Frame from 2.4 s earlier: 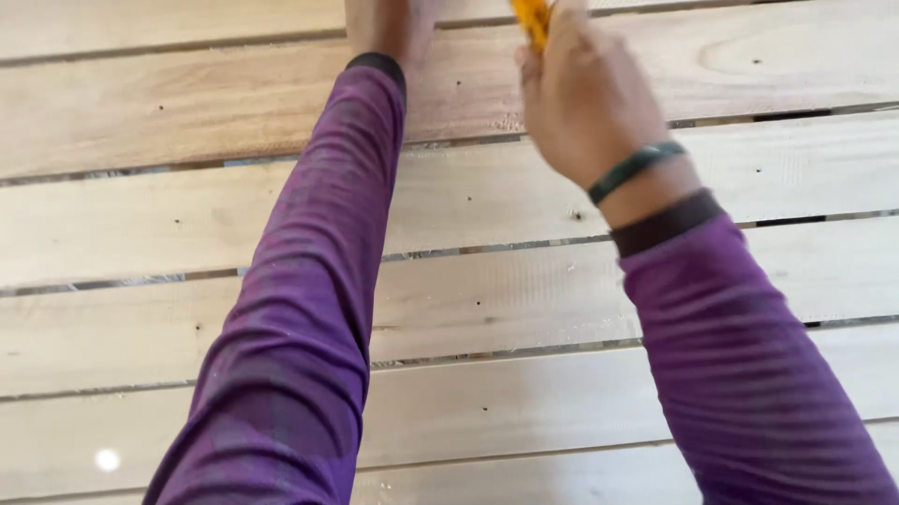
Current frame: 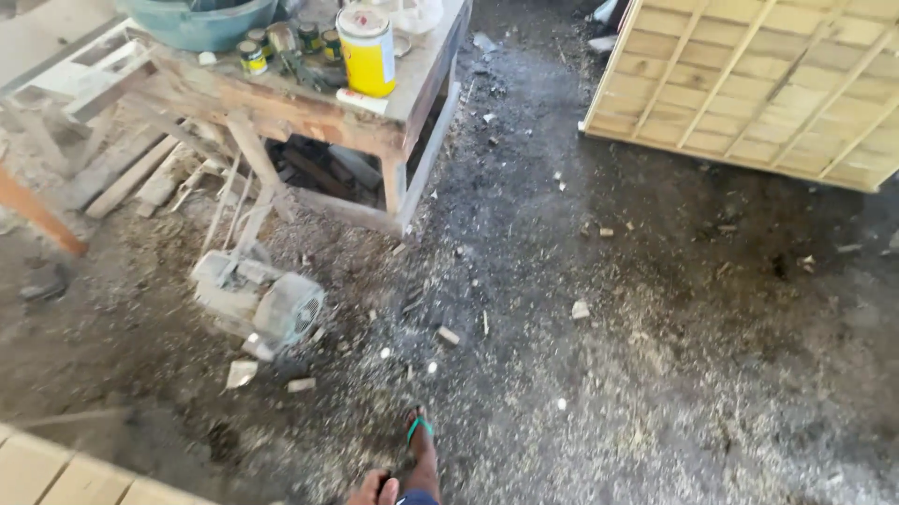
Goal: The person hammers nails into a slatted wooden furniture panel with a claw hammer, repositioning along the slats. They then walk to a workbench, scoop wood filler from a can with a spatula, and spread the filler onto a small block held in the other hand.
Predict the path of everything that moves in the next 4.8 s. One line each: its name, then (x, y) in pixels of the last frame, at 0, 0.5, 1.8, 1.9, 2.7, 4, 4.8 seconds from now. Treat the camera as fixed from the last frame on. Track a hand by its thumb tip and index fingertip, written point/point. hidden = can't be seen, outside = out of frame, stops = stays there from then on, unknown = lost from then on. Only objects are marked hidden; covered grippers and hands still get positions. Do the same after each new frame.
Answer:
claw hammer with yellow and black handle: hidden hidden (435, 26) (426, 18) outside stops
small dark nail punch: (384, 480) (390, 186) (385, 69) (371, 59) (371, 28) outside outside
round can lid with red smears: (362, 21) (362, 21) (362, 21) (362, 21) (367, 26) (416, 41) (417, 64)
left hand: (396, 473)/(386, 466) (396, 200)/(398, 209) (391, 87)/(391, 88) (379, 76)/(378, 77) (366, 41)/(360, 45) (439, 20)/(422, 23) (331, 75)/(314, 90)
right hand: outside/(514, 490) (460, 268)/(460, 256) (447, 33)/(445, 26) (436, 24)/(433, 18) outside (423, 14)/(419, 15) unknown

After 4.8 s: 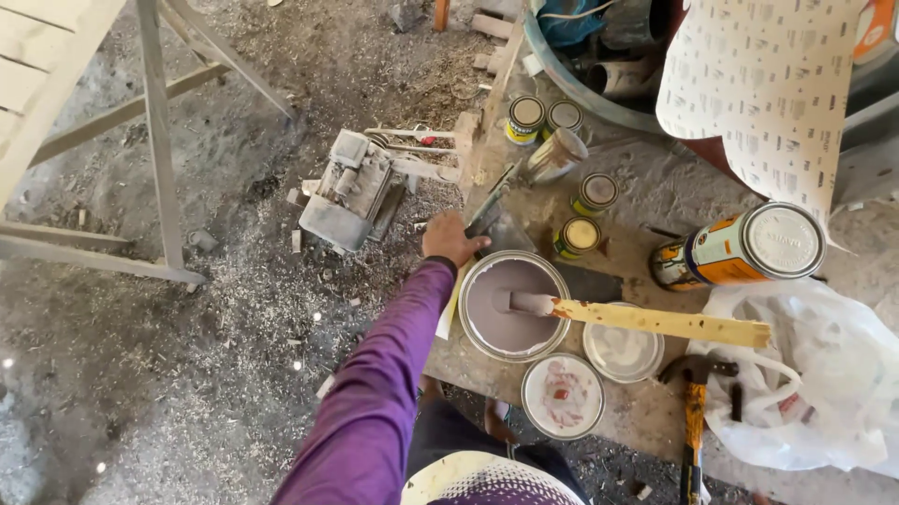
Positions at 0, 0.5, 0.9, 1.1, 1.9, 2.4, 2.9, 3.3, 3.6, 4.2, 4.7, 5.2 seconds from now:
flat metal scraper with black grip: hidden (505, 232) (383, 227) (322, 373) (117, 492) (39, 425) outside outside outside outside outside outside
flat metal scraper with black grip: hidden hidden (422, 234) (384, 365) (238, 402) (83, 353) outside outside outside outside outside outside
left hand: (490, 244)/(459, 222) (496, 248)/(477, 230) (390, 257)/(382, 240) (347, 389)/(333, 369) outside/(120, 494) (39, 452)/(18, 418) outside outside outside outside outside outside

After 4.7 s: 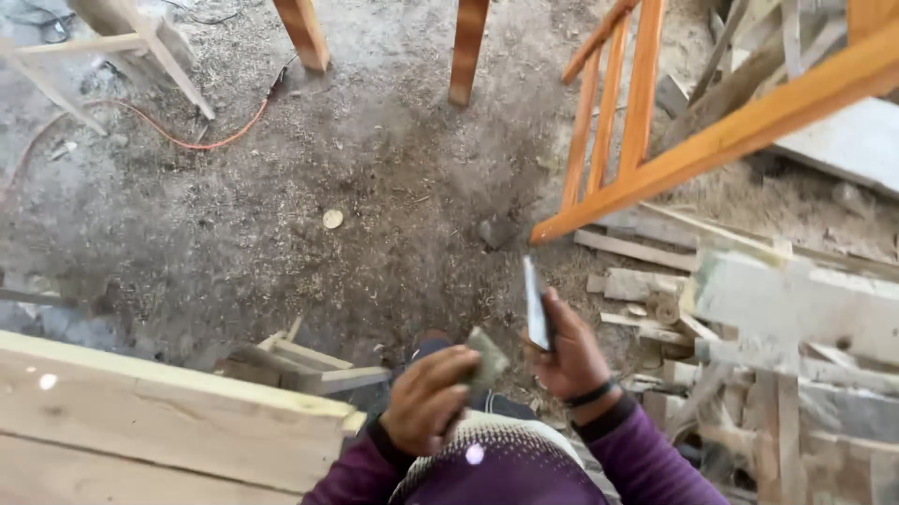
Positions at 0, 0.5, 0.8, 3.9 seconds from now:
flat metal scraper with black grip: (482, 362) (361, 146) (337, 117) outside
flat metal scraper with black grip: (537, 303) (485, 126) (379, 101) outside
left hand: (468, 384)/(459, 385) (331, 134)/(349, 131) (305, 113)/(328, 107) outside
right hand: (553, 291)/(539, 298) (501, 123)/(492, 130) (401, 102)/(394, 113) unknown

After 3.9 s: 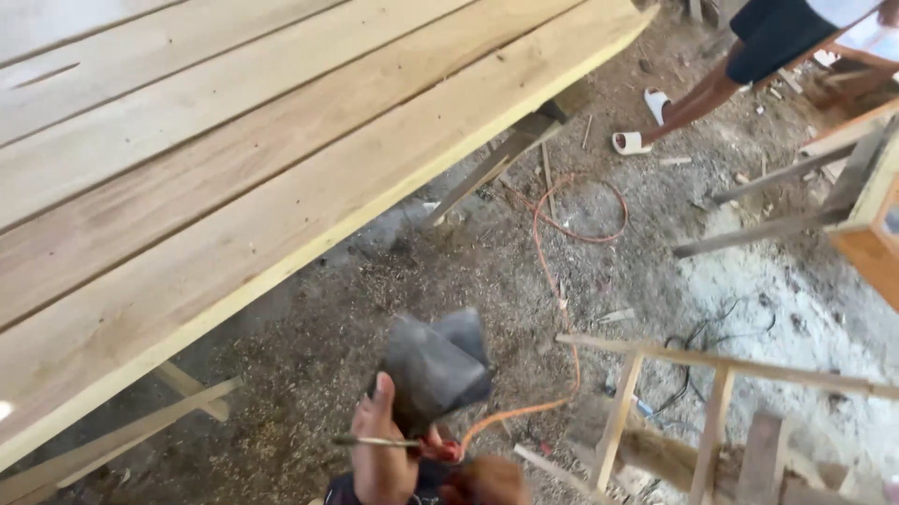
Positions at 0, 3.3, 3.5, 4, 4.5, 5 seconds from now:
flat metal scraper with black grip: (426, 373) hidden hidden (376, 381) (377, 439) outside
red air blow gun with orange hose: hidden outside outside (448, 145) outside (593, 200)

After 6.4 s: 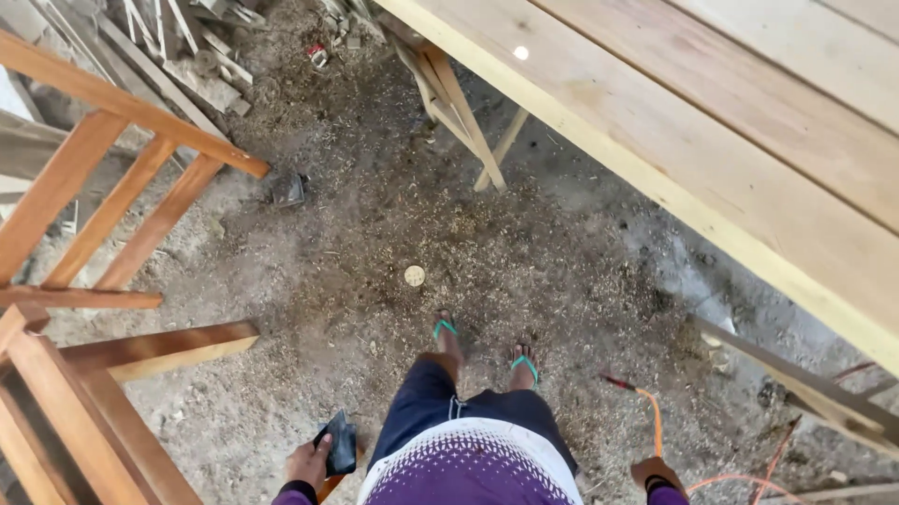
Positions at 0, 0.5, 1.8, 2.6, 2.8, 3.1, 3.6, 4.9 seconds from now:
flat metal scraper with black grip: (336, 443) (318, 271) outside outside outside outside outside outside
left hand: (332, 432)/(323, 453) (293, 275)/(314, 281) outside outside outside outside outside outside
right hand: (625, 463)/(647, 458) (425, 255)/(426, 256) outside outside outside outside outside outside

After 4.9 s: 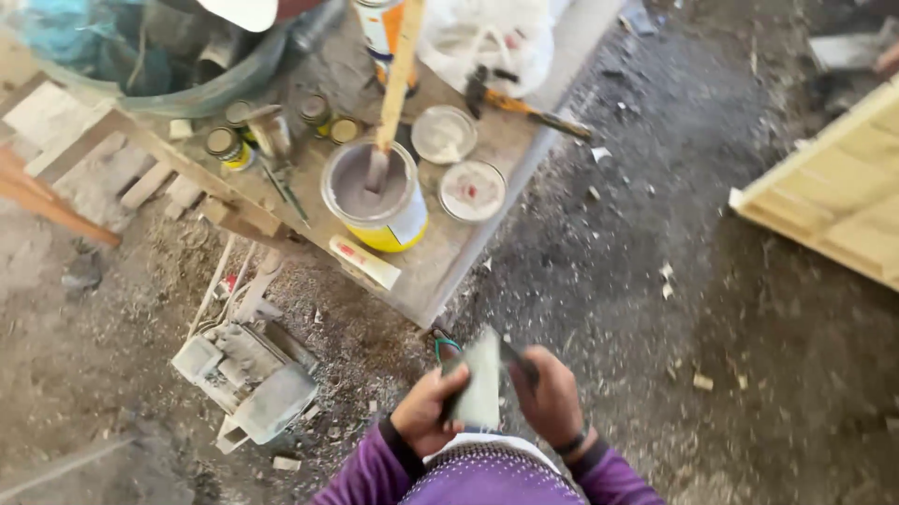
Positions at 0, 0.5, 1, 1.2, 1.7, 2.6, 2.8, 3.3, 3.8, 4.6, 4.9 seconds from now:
flat metal scraper with black grip: (475, 382) (356, 288) (396, 301) (409, 305) (426, 241) (389, 235) (378, 226) (368, 203) (391, 187) stops
flat metal scraper with black grip: (517, 362) (509, 159) (501, 94) stops
long wooden stirring stick: (398, 81) (398, 81) (398, 81) (398, 81) (385, 47) (415, 70) (417, 48) (415, 8) (431, 71) (426, 44) (429, 48)
left hand: (460, 359)/(477, 362) (330, 287)/(343, 271) unknown
right hand: (515, 366)/(525, 357) (516, 155)/(521, 147) (501, 73)/(499, 48) (459, 8)/outside (375, 74)/(385, 52) (423, 51)/(434, 37) (428, 18)/(436, 9) outside (437, 56)/(445, 31) (456, 17)/(420, 25) (459, 31)/(428, 27)

